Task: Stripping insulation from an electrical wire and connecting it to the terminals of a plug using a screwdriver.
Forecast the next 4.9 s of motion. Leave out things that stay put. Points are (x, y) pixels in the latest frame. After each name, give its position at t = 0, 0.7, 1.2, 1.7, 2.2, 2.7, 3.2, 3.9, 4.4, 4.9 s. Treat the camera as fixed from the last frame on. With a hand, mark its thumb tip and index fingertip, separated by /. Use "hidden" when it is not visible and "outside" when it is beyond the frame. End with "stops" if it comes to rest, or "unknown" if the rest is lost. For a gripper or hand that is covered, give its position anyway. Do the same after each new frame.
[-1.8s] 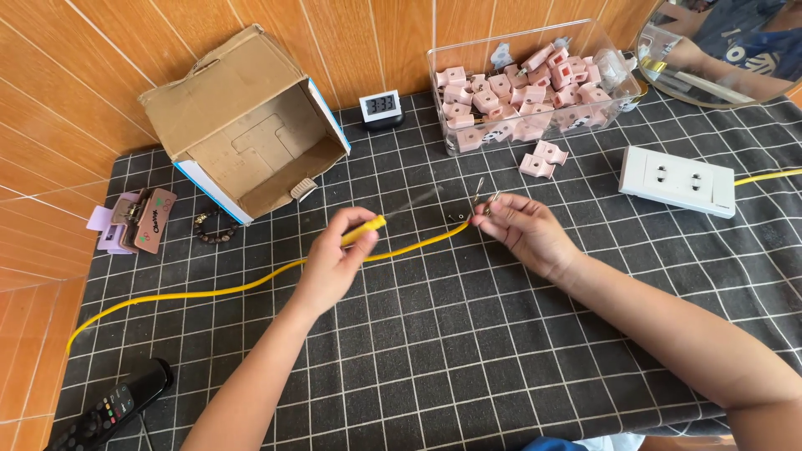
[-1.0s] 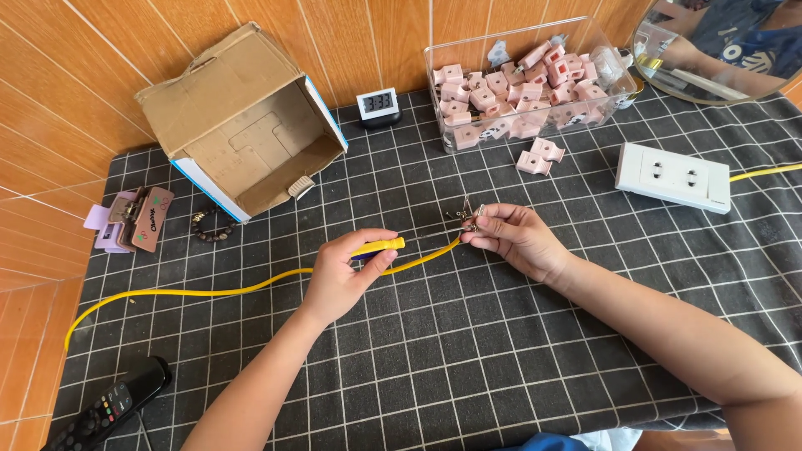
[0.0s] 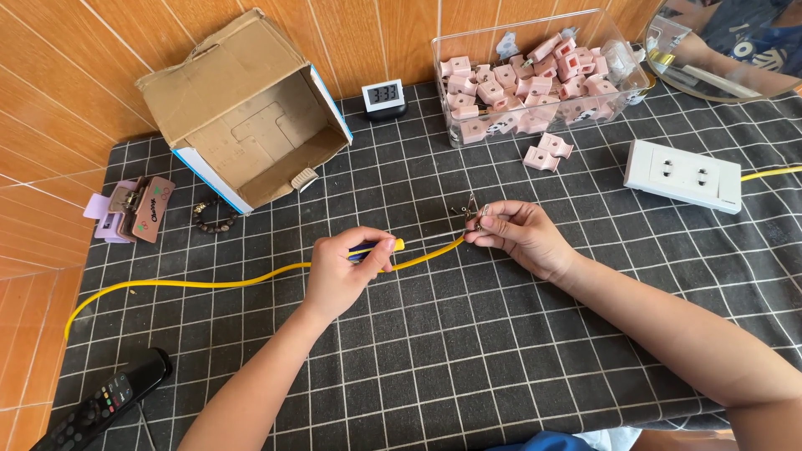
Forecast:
yellow-handled screwdriver: (397, 246) (400, 251) (404, 246) (405, 253) (407, 254) (378, 225) (369, 232) stops
pink plug casing half: (555, 145) (555, 145) (555, 145) (555, 145) (555, 145) (555, 145) (555, 145) (549, 143) (561, 155) (514, 187)
left hand: (393, 241)/(396, 243) (397, 250)/(401, 245) (401, 250)/(409, 246) (406, 255)/(403, 233) (405, 260)/(412, 245) (380, 229)/(380, 219) (460, 234)/(457, 224) (458, 239)/(457, 229) stops
right hand: (486, 216)/(478, 214) (478, 231)/(472, 227) (475, 235)/(473, 232) (476, 233)/(474, 232) (477, 231)/(474, 230) (476, 233)/(471, 231) (516, 186)/(510, 185) (535, 164)/(539, 153) (550, 166)/(564, 139) (510, 190)/(492, 181)

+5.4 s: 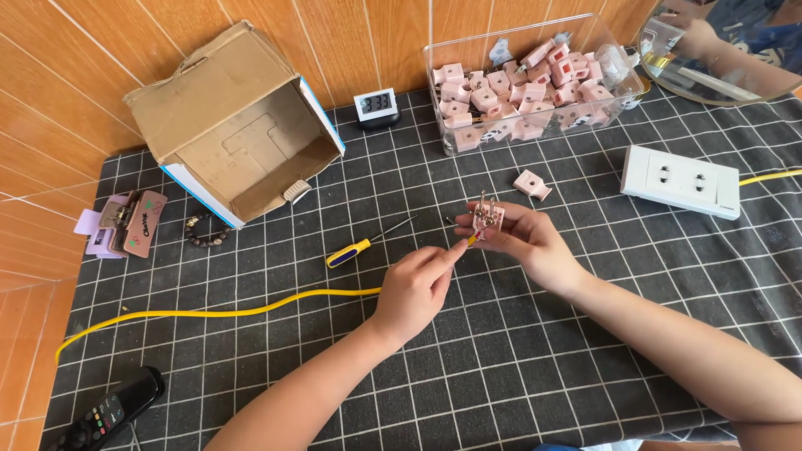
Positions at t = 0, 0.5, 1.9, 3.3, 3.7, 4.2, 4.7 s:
yellow electrical wire: (259, 311) (258, 315) (260, 326) (261, 328) (265, 320) stops
pink plug casing half: (489, 219) (486, 224) (469, 248) (468, 261) (472, 253) stops
pink plug casing half: (531, 184) (531, 184) (531, 184) (541, 194) (462, 250) (471, 258) (473, 256)
left hand: (446, 260)/(470, 240) (446, 265)/(471, 246) (452, 249)/(451, 242) (541, 212)/(544, 172) (464, 271)/(460, 235) (467, 275)/(468, 252) (473, 278)/(475, 258)
right hand: (486, 230)/(468, 202) (477, 227)/(468, 209) (468, 243)/(454, 241) (464, 256)/(453, 265) (464, 248)/(454, 255) (463, 262)/(458, 261) (461, 276)/(451, 253)

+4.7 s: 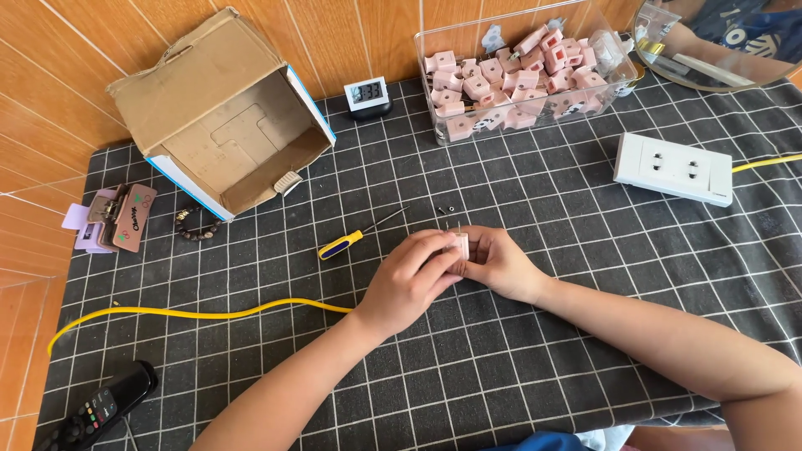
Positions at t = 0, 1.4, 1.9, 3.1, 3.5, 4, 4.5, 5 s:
pink plug casing half: (465, 247) (457, 250) (454, 246) (447, 253) (436, 244) (434, 239) (440, 247) (439, 243)
pink plug casing half: (459, 247) (454, 249) (452, 245) (447, 252) (435, 244) (433, 238) (439, 246) (438, 244)
left hand: (461, 269)/(463, 248) (407, 243)/(414, 239) (438, 251)/(444, 246) (449, 263)/(438, 227) (443, 256)/(435, 230) (436, 248)/(431, 227) (442, 255)/(436, 233) (444, 254)/(437, 232)
right hand: (450, 267)/(440, 244) (442, 261)/(433, 248) (445, 265)/(437, 238) (447, 279)/(450, 204) (441, 279)/(449, 194) (434, 287)/(428, 266) (455, 255)/(452, 255) (453, 244)/(457, 240)

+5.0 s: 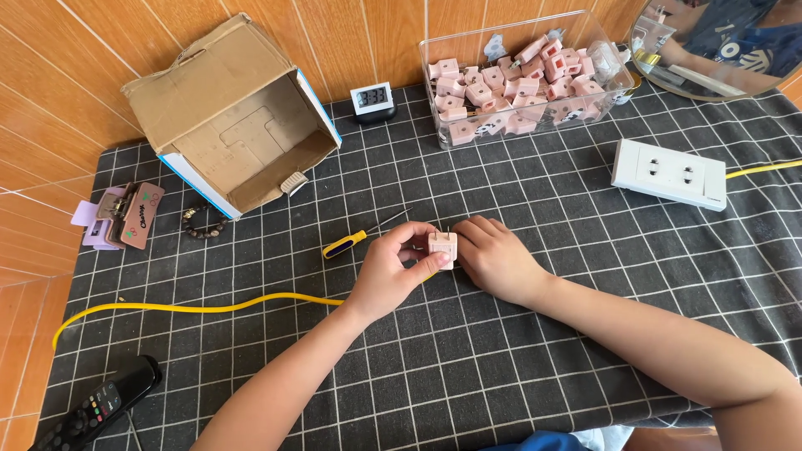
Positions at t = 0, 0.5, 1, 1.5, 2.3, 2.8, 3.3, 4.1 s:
yellow-handled screwdriver: (358, 237) (358, 237) (358, 237) (363, 240) (399, 248) (400, 250) (403, 248) (423, 265)
pink plug casing half: (442, 247) (446, 254) (446, 245) (469, 222) (463, 225) stops
pink plug casing half: (442, 247) (446, 254) (446, 245) (468, 221) (462, 224) stops
left hand: (448, 257)/(440, 236) (449, 259)/(442, 240) (449, 255)/(440, 236) (356, 256)/(363, 231) (400, 251)/(395, 251) (408, 245)/(398, 254) (403, 236)/(398, 251) (415, 283)/(419, 292)
right hand: (456, 248)/(459, 245) (456, 248)/(450, 259) (450, 271)/(449, 250) (466, 233)/(465, 226) (460, 239)/(461, 228) stops

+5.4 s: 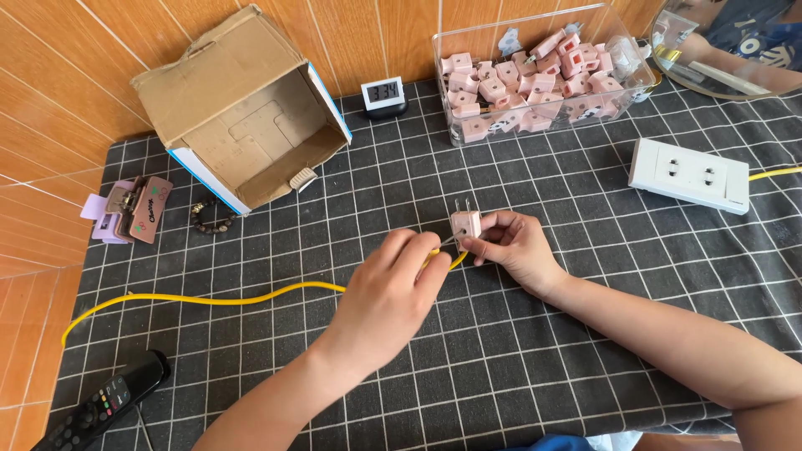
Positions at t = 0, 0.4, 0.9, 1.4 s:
left hand: (453, 259)/(444, 252) (429, 248)/(402, 236) (420, 245)/(426, 249) (424, 251)/(405, 244)

